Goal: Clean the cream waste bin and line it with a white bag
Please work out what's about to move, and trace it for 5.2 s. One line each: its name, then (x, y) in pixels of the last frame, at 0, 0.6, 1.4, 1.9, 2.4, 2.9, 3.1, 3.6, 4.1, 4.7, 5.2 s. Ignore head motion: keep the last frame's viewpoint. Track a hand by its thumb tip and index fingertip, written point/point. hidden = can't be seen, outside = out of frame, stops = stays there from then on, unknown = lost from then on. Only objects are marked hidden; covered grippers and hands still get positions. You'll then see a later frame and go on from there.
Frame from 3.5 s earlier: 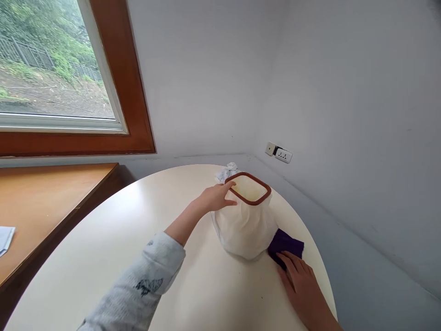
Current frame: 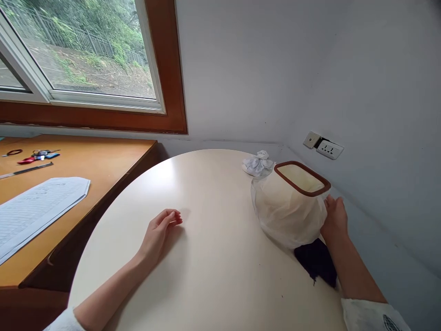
cream plastic waste bin: (294, 202) (265, 200) (206, 220) (207, 221) (207, 221) (207, 221) (208, 222) (220, 220) stops
brown square bin rim: (302, 178) (270, 177) (205, 195) (205, 194) (205, 194) (205, 194) (207, 195) (219, 197) (218, 197) (218, 199) (222, 197)
large translucent white plastic bag: (288, 213) (259, 214) (209, 241) (211, 241) (211, 241) (211, 241) (212, 243) (223, 244) (225, 246) stops
left hand: (176, 212)/(180, 217) (167, 208)/(174, 210) (183, 221)/(187, 211) (179, 217)/(183, 213) (169, 215)/(172, 215) (190, 223)/(194, 217) (199, 222)/(198, 225) (219, 224)/(215, 225) (219, 222)/(215, 222) (221, 230)/(186, 182) (221, 231)/(188, 186)
right hand: (341, 196)/(321, 187) (292, 194)/(275, 191) (236, 232)/(228, 238) (239, 231)/(234, 235) (238, 230)/(232, 235) (238, 230)/(234, 234) (239, 229)/(234, 233) (259, 223)/(254, 214) (229, 224)/(228, 223) (228, 219)/(237, 222) (229, 222)/(242, 223)

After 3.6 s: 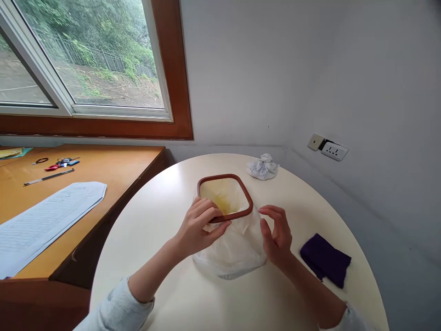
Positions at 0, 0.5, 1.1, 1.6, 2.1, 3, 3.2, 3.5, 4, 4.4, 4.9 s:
brown square bin rim: (225, 197) (223, 197) (224, 198) (227, 196) (229, 192) (223, 193) (196, 211) (209, 200) (222, 201) (271, 174) (290, 187)
left hand: (225, 221)/(222, 221) (225, 219)/(221, 219) (227, 227)/(195, 184) (227, 228)/(196, 187) (229, 232)/(208, 189) (225, 232)/(206, 190) (224, 230)/(197, 190) (225, 230)/(199, 189) (224, 228)/(199, 191) stops
right hand: (262, 220)/(257, 212) (234, 220)/(233, 220) (233, 216)/(241, 219) (234, 218)/(246, 219) (234, 212)/(242, 211) (226, 215)/(235, 218) (230, 209)/(233, 221) (233, 203)/(238, 212) (243, 197)/(247, 202) (287, 158)/(282, 169) (296, 175)/(306, 170)

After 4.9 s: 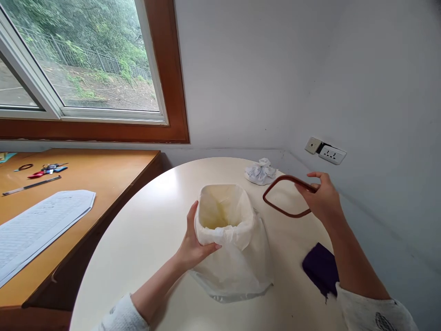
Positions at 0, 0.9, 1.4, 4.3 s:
brown square bin rim: (290, 196) (287, 219) (288, 223) (288, 223)
left hand: (219, 243)/(196, 201) (201, 238)/(188, 198) (197, 217)/(195, 208) (98, 103)/(85, 78)
right hand: (297, 184)/(307, 178) (271, 218)/(267, 207) (261, 218)/(264, 222) (212, 214)/(210, 169)

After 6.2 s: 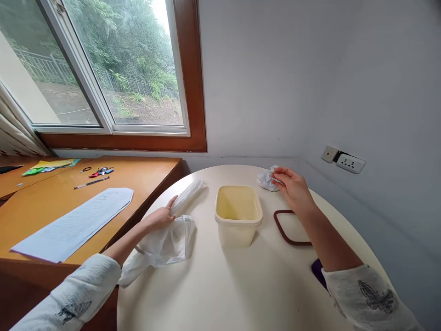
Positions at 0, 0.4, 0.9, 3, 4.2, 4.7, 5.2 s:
crumpled twisted white plastic bag: (268, 180) (268, 180) (268, 180) (270, 172) (261, 190) (258, 210) (254, 213)
left hand: (177, 214)/(177, 197) (204, 195)/(205, 186) (219, 219)/(219, 223) (239, 255)/(247, 232) (241, 249)/(242, 223) (242, 234)/(248, 223) (247, 237)/(251, 243)
right hand: (275, 174)/(276, 172) (269, 199)/(266, 192) (266, 208)/(263, 198) (263, 191)/(265, 179) (267, 221)/(262, 211) (248, 262)/(239, 237) (245, 272)/(233, 260)

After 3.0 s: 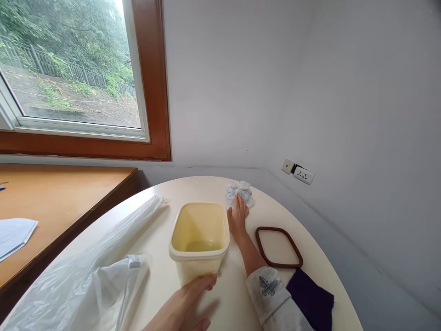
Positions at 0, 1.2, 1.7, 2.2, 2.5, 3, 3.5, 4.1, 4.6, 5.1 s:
crumpled twisted white plastic bag: (240, 193) (229, 230) (224, 265) (219, 273) (219, 279) (213, 283) (212, 294) (220, 299) (232, 330) hidden
left hand: (201, 319)/(212, 279) (204, 307)/(207, 262) (206, 284)/(215, 261) (212, 289)/(218, 292) (218, 301)/(222, 305) (205, 296)/(210, 305) (187, 307)/(205, 296) (194, 286)/(206, 291) (202, 315)/(219, 310) (207, 308)/(215, 305)
right hand: (232, 209)/(235, 195) (237, 253)/(232, 239) (214, 325)/(201, 290) outside (228, 297)/(218, 271) (237, 284)/(235, 263) (256, 260)/(257, 251) (250, 279)/(241, 255) (246, 277)/(239, 266) (284, 216)/(277, 216)

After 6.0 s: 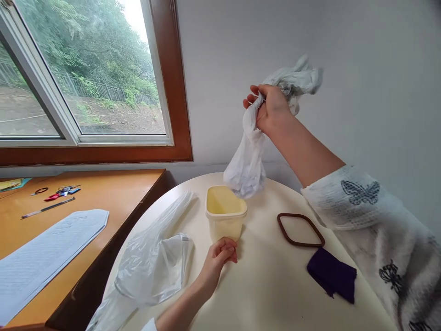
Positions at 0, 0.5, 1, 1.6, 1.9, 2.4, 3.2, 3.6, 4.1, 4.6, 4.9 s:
cream plastic waste bin: (225, 214) (225, 214) (225, 214) (225, 214) (225, 214) (225, 214) (225, 214) (228, 217) (237, 236) stops
crumpled twisted white plastic bag: (260, 124) (231, 157) (226, 169) (229, 172) (231, 178) (215, 190) (229, 159) (234, 154) (247, 170) (241, 180) (246, 182)
left hand: (236, 246)/(237, 250) (238, 251)/(239, 253) (238, 253)/(240, 254) (236, 253)/(238, 256) (230, 251)/(232, 255) (228, 249)/(229, 255) (213, 220)/(206, 213) (223, 205)/(223, 199) (220, 201)/(230, 199) (234, 183)/(231, 186) (238, 183)/(235, 185)
right hand: (261, 80)/(254, 92) (227, 114)/(224, 118) (219, 149)/(217, 154) (231, 159)/(228, 162) (234, 171)/(234, 174) (232, 203)/(228, 203) (233, 159)/(231, 158) (240, 154)/(235, 153) (252, 153)/(250, 153) (247, 168)/(240, 163) (241, 176)/(241, 174)

